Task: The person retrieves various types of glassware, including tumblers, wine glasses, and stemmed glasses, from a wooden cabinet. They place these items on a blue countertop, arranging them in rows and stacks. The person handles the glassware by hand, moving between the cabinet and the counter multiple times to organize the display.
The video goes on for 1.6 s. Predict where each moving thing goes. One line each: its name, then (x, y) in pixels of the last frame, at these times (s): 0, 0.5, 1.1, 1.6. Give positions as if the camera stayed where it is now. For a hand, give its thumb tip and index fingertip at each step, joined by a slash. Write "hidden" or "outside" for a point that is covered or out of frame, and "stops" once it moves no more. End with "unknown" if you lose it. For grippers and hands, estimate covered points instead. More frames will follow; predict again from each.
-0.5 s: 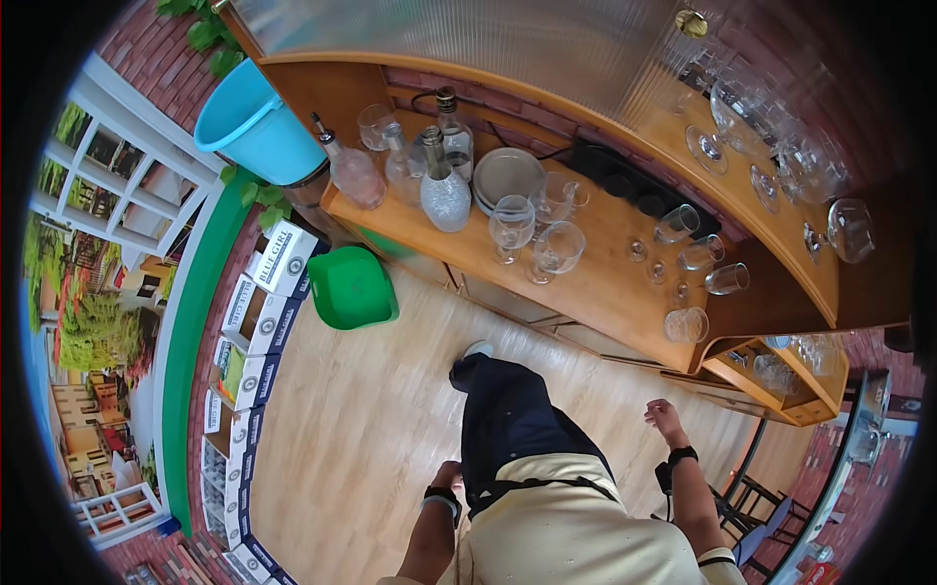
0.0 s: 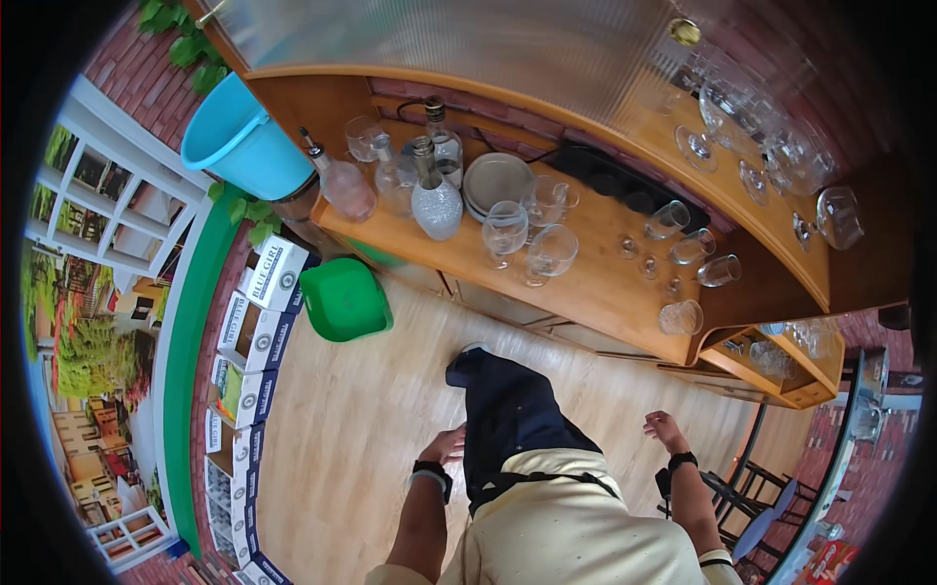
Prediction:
left hand: (467, 427)/(472, 433) (459, 448)/(468, 447) (403, 450)/(407, 450) (375, 468)/(372, 469)
right hand: (649, 419)/(646, 418) (625, 414)/(622, 411) (586, 437)/(584, 436) (556, 423)/(554, 419)

